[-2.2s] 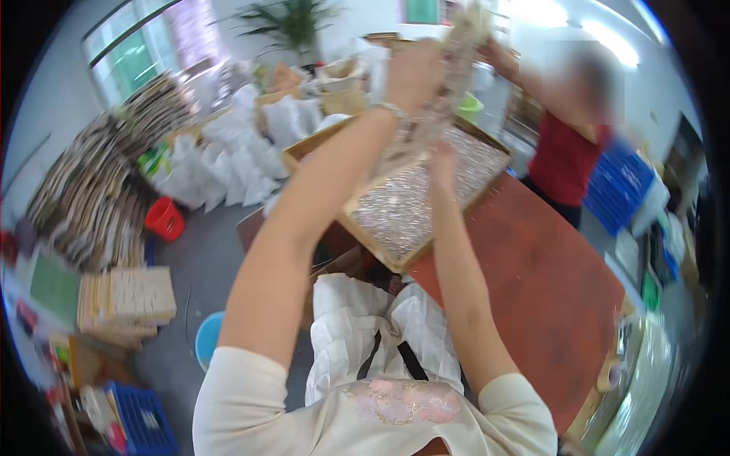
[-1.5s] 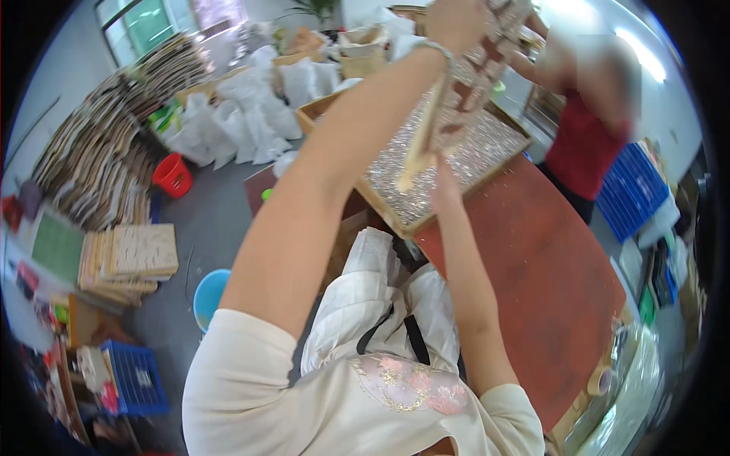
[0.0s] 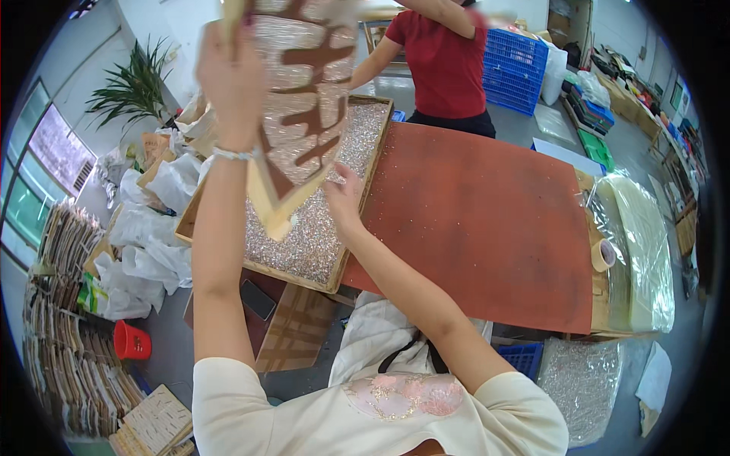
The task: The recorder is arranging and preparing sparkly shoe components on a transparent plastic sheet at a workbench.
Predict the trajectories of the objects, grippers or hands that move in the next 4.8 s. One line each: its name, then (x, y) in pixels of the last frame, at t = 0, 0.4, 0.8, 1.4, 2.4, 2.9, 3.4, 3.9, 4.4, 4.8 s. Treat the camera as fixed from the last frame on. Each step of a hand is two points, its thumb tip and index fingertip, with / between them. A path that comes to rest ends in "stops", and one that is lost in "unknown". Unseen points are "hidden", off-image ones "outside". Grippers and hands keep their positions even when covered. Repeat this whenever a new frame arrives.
brown stencil with cream tape border: (302, 91) (476, 75) (522, 177) (512, 210) (531, 220) (522, 213) (522, 212) (507, 206) (507, 201) (498, 197)
clear plastic sheet with rhinestone shapes: (302, 93) (446, 63) (515, 175) (512, 210) (526, 221) (525, 219) (519, 214) (517, 213) (513, 207) (514, 206)
left hand: (262, 26)/(254, 26) (488, 142)/(505, 134) (541, 280)/(543, 276) (554, 290)/(556, 284) (544, 258)/(546, 259) (522, 235)/(524, 233) (563, 246)/(557, 253) (533, 217)/(531, 223) (549, 215)/(540, 216) (540, 201)/(529, 206)
right hand: (323, 186)/(335, 171) (377, 202)/(364, 183) (513, 269)/(502, 255) (556, 305)/(552, 303) (553, 267)/(553, 274) (572, 283)/(565, 286) (551, 249)/(550, 250) (555, 244)/(552, 245) (554, 206)/(553, 210) (553, 214)/(553, 221)

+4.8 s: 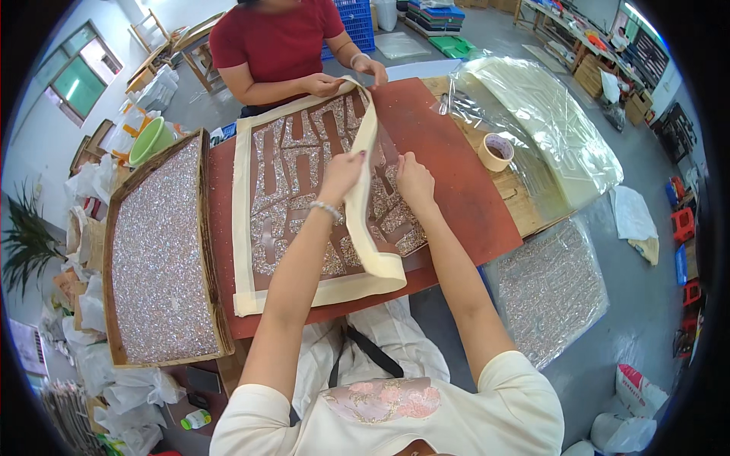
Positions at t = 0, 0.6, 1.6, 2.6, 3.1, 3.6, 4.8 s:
brown stencil with cream tape border: (310, 185) (346, 183) (338, 180) (327, 187) (322, 185) (341, 187) (319, 192)
clear plastic sheet with rhinestone shapes: (328, 188) (348, 181) (340, 178) (346, 187) (351, 187) hidden (347, 193)
left hand: (368, 154)/(361, 166) (400, 159)/(388, 162) (398, 159)/(382, 161) (381, 152)/(378, 163) (351, 146)/(347, 154) (343, 121)/(335, 128) (343, 141)/(346, 147)
right hand: (398, 157)/(404, 164) (405, 160)/(413, 157) (403, 160)/(409, 159) (410, 155)/(411, 160) (418, 152)/(419, 157) unknown

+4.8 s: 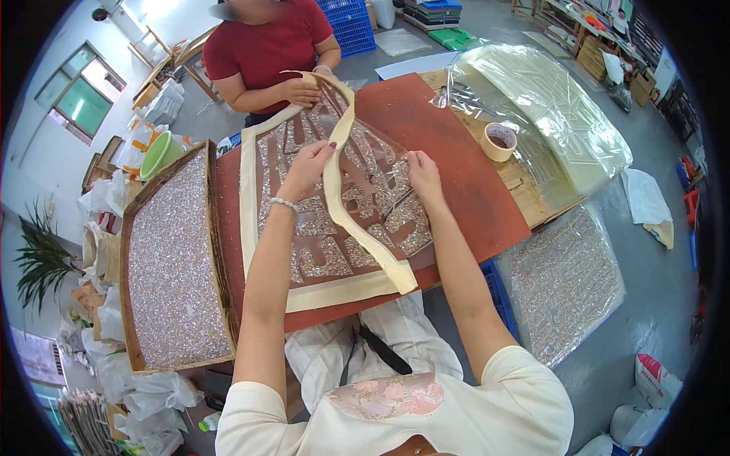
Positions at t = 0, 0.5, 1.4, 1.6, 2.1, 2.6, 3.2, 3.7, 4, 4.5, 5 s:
brown stencil with cream tape border: (314, 196) (311, 195) (312, 205) (316, 201) (310, 204) (305, 211) (301, 217) (329, 202) (334, 200) (330, 203) (324, 207)
clear plastic sheet with rhinestone shapes: (338, 196) (309, 206) (309, 206) (309, 206) (326, 204) (327, 207) (336, 202) stops
left hand: (334, 146)/(338, 151) (361, 147)/(362, 159) (310, 171)/(318, 181) (321, 169)/(328, 181) (335, 175)/(336, 187) (337, 182)/(340, 193) (300, 175)/(312, 177) (371, 192)/(359, 189) (370, 184)/(366, 188) (336, 192)/(332, 193) (388, 242)/(369, 239)
right hand: (412, 153)/(406, 160) (382, 123)/(390, 115) (402, 120)/(395, 132) (408, 114)/(406, 118) (351, 117)/(359, 97) (353, 120)/(363, 108) (365, 158)/(369, 156) (369, 184)/(367, 179) (384, 179)/(383, 168) (390, 186)/(391, 172) (393, 204)/(385, 206)

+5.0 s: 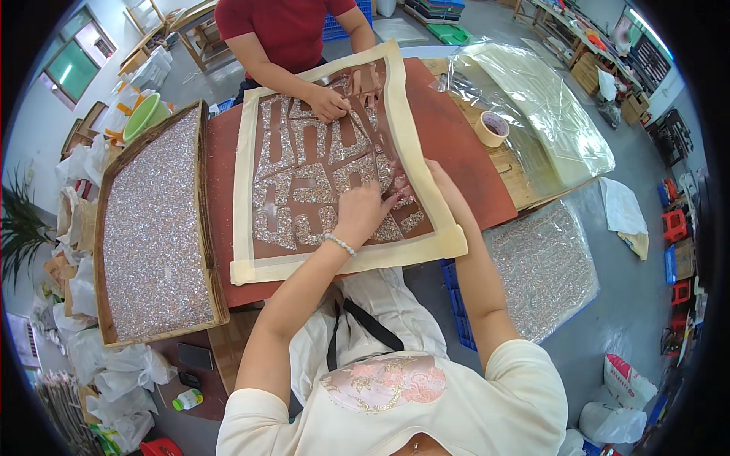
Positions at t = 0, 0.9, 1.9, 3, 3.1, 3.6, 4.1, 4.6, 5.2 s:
brown stencil with cream tape border: (333, 162) (337, 168) (348, 161) (305, 178) (302, 178) (277, 202) (266, 214) (296, 188) (296, 186)
left hand: (394, 202)/(375, 198) (403, 241)/(399, 225) (374, 176)/(380, 186) (395, 261)/(376, 248) (400, 270)/(380, 253) (309, 222)/(307, 219) (319, 267)/(325, 253) (351, 210)/(346, 207) (273, 187)/(275, 200)
right hand: (405, 164)/(395, 166) (415, 235)/(417, 221) (420, 174)/(411, 169) (395, 225)/(401, 214) (387, 233)/(392, 225) (371, 244)/(374, 234) (349, 206)/(361, 203) (355, 209)/(355, 192) (386, 185)/(383, 174)

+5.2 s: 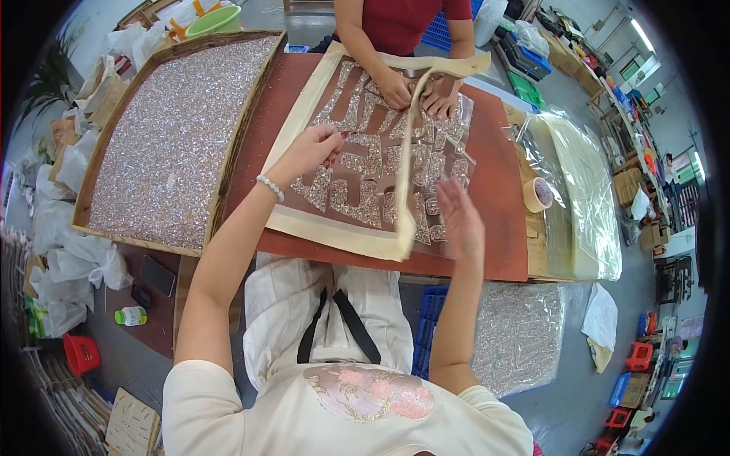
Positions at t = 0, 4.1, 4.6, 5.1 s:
left hand: (344, 136)/(338, 151) (379, 147)/(379, 133) (380, 148)/(380, 134) (386, 153)/(382, 139)

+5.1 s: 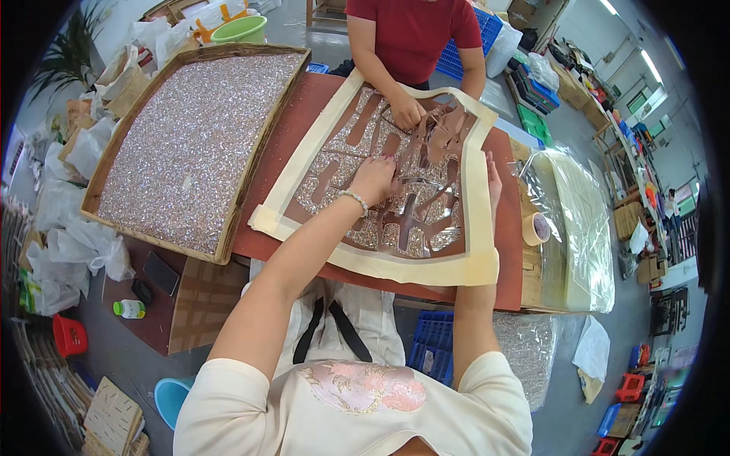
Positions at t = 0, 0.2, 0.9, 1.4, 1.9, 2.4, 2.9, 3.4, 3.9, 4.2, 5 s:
brown stencil with cream tape border: (386, 177) (378, 172) (389, 166) (378, 164) (386, 169) (388, 153) (367, 167) (362, 176) (344, 156) (348, 148) (371, 166)
left hand: (394, 179)/(391, 165) (394, 168)/(385, 162) (372, 148)/(366, 148) (370, 167)/(368, 165) (377, 161)/(375, 152) (356, 134)/(355, 132) (368, 224)/(351, 212) (357, 263)/(351, 257) (344, 229)/(344, 226) (320, 179)/(317, 177) (352, 203)/(350, 202)
right hand: (489, 161)/(480, 153) (460, 166)/(455, 157) (405, 186)/(406, 170) (381, 168)/(387, 155) (381, 174)/(388, 158) (382, 173)/(388, 154) (395, 179)/(400, 162) (424, 169)/(422, 157) (352, 262)/(364, 240) (362, 262)/(373, 242) (356, 252)/(369, 227)

